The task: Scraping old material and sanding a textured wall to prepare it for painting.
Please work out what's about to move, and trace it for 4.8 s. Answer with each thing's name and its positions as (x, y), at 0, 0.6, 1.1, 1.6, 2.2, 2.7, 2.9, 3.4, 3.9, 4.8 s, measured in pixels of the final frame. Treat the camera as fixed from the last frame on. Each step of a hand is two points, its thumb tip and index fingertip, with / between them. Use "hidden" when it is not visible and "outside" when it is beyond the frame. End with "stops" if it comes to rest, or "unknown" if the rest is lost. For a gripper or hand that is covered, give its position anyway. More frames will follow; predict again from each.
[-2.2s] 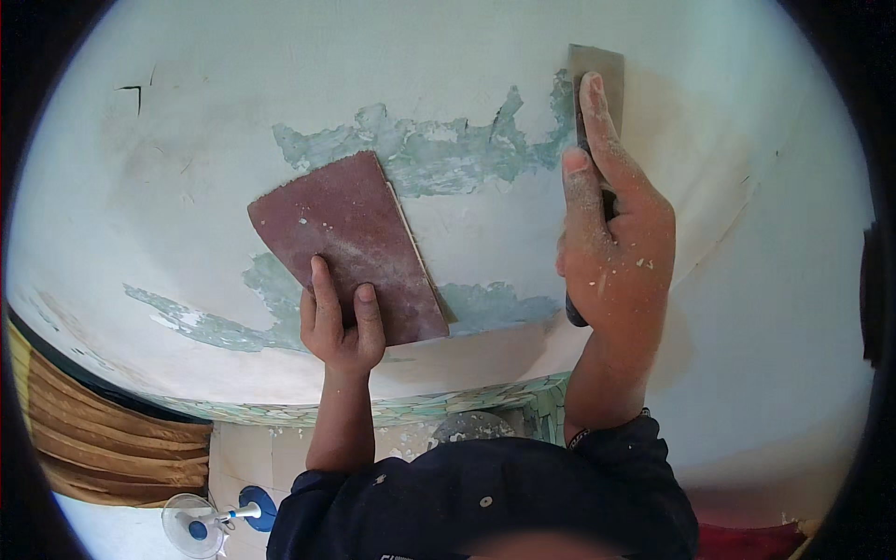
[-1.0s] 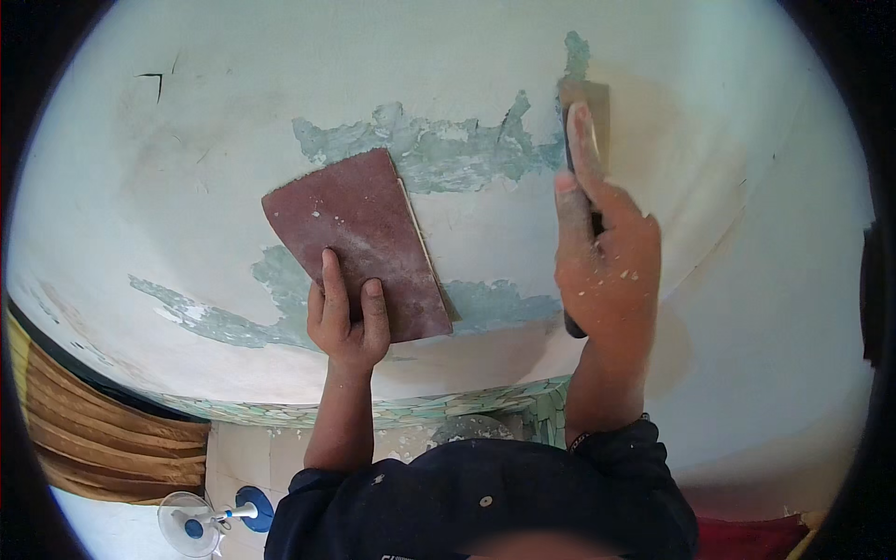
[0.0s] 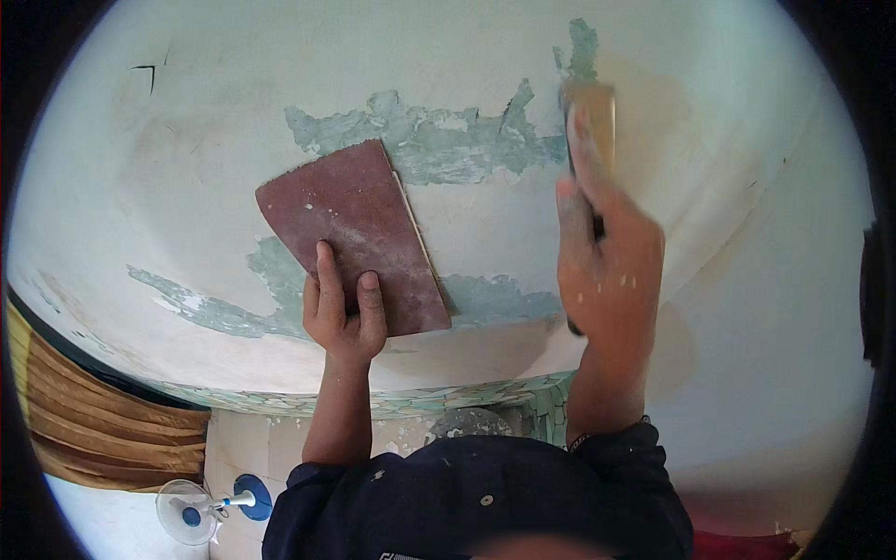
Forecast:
metal scraper with black and yellow handle: (585, 199) (589, 139) (590, 184) (600, 186) (587, 221) (580, 239) (580, 234) (558, 223) (555, 184) (579, 229)
right hand: (580, 186)/(586, 119) (566, 128)/(566, 62) (574, 178)/(576, 110) (587, 183)/(590, 118) (574, 215)/(580, 145) (566, 230)/(568, 168) (565, 230)/(563, 166) (548, 215)/(548, 142) (537, 171)/(535, 100) (562, 211)/(560, 146)

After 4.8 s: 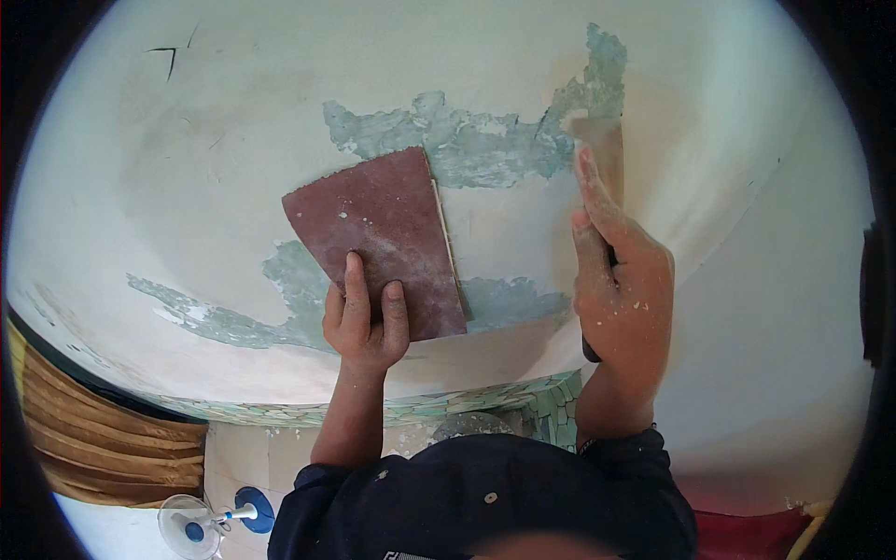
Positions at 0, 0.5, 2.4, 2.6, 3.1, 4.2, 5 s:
metal scraper with black and yellow handle: (599, 231) (596, 217) (585, 247) (568, 274) (560, 252) (583, 230) (591, 245)
right hand: (582, 215)/(580, 153) (581, 198)/(582, 128) (574, 228)/(593, 171) (551, 268)/(565, 213) (544, 241)/(548, 180) (565, 217)/(577, 157) (574, 228)/(584, 167)

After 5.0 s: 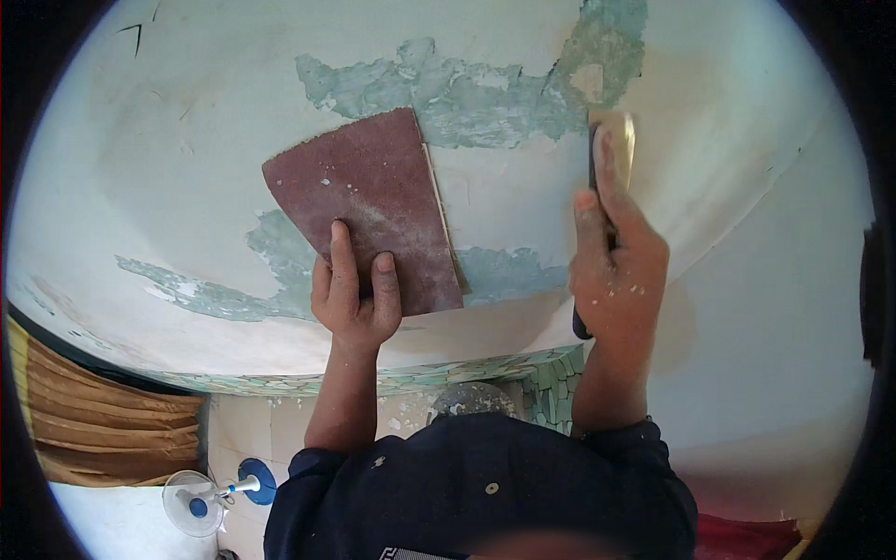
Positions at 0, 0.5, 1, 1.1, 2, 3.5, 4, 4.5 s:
metal scraper with black and yellow handle: (602, 217) (610, 205) (613, 198) (614, 193) (613, 190) (579, 211) (574, 203) (564, 205)
right hand: (583, 197)/(596, 132) (589, 188)/(606, 120) (594, 182)/(607, 119) (594, 176)/(607, 112) (594, 171)/(609, 106) (564, 191)/(573, 123) (555, 182)/(554, 114) (543, 188)/(546, 119)

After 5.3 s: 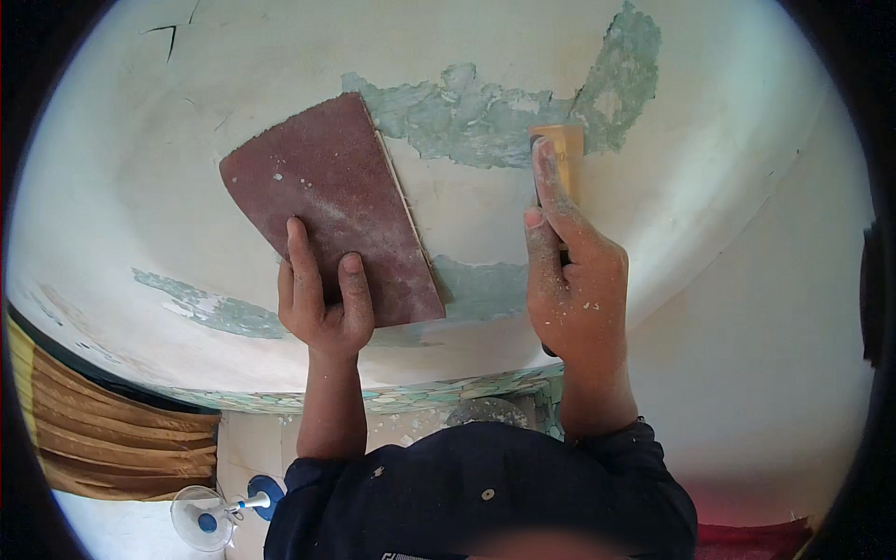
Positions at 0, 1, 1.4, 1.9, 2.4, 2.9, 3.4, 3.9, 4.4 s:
reddish-brown sandpaper sheet: (336, 207) (344, 212) (350, 211) (350, 213) (352, 210) (371, 218) (350, 228) (318, 229) (297, 229)
metal scraper with black and yellow handle: (559, 234) (576, 208) (574, 214) (572, 202) (586, 202) (592, 250) (558, 232) (531, 220) (478, 249)
left hand: (348, 253)/(292, 216) (350, 256)/(299, 215) (405, 252)/(314, 212) (404, 253)/(314, 218) (405, 253)/(314, 221) (405, 257)/(339, 209) (386, 264)/(315, 222) (359, 263)/(287, 226) (341, 267)/(265, 232)
right hand: (539, 210)/(544, 144) (555, 184)/(574, 114) (557, 195)/(559, 126) (559, 181)/(562, 115) (564, 174)/(568, 109) (575, 254)/(598, 199) (558, 218)/(555, 168) (539, 224)/(507, 171) (487, 246)/(473, 176)

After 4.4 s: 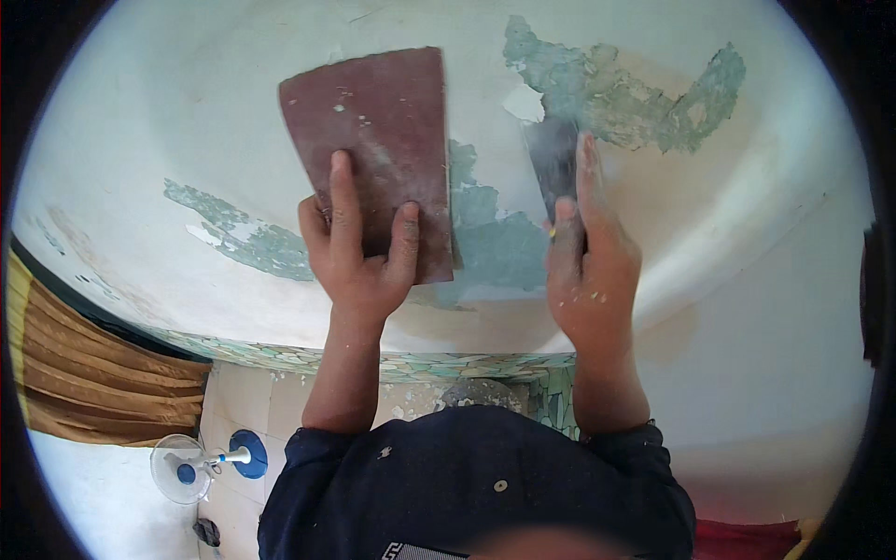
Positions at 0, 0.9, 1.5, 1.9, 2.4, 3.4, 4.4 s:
reddish-brown sandpaper sheet: (375, 160) (358, 165) (362, 163) (361, 166) (360, 162) (359, 169) (355, 171)
metal scraper with black and yellow handle: (563, 213) (561, 232) (549, 200) (540, 207) (530, 186) (503, 166) (536, 179)
left hand: (411, 208)/(343, 155) (394, 209)/(325, 163) stops
right hand: (567, 213)/(575, 144) (565, 223)/(560, 173) (552, 194)/(540, 139) (548, 190)/(535, 135) (532, 184)/(517, 121) (509, 138)/(489, 87) (542, 153)/(531, 96)

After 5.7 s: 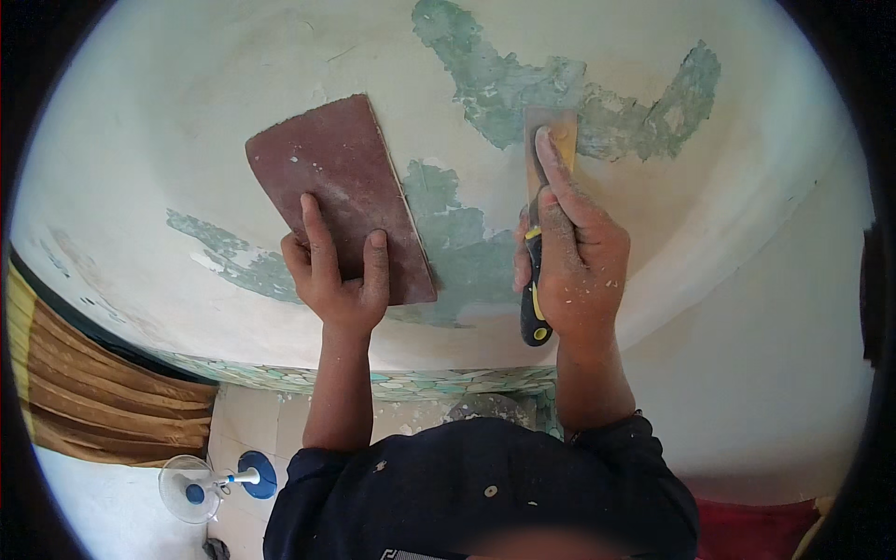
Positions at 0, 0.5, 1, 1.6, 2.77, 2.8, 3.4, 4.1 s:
reddish-brown sandpaper sheet: (340, 197) (343, 200) (342, 201) (342, 201) (438, 173) (439, 173) (431, 173) (424, 173)
metal scraper with black and yellow handle: (543, 221) (575, 219) (587, 224) (621, 205) (666, 214) (666, 214) (622, 218) (635, 218)
left hand: (382, 232)/(308, 195) (382, 236)/(309, 198) (381, 234)/(309, 199) (376, 235)/(305, 200) (468, 227)/(408, 171) (468, 226)/(408, 171) (460, 225)/(399, 174) (459, 229)/(393, 181)
right hand: (549, 193)/(537, 135) (582, 189)/(573, 131) (593, 197)/(587, 140) (628, 179)/(620, 121) (668, 216)/(681, 183) (671, 217)/(681, 184) (614, 219)/(629, 160) (628, 198)/(633, 142)

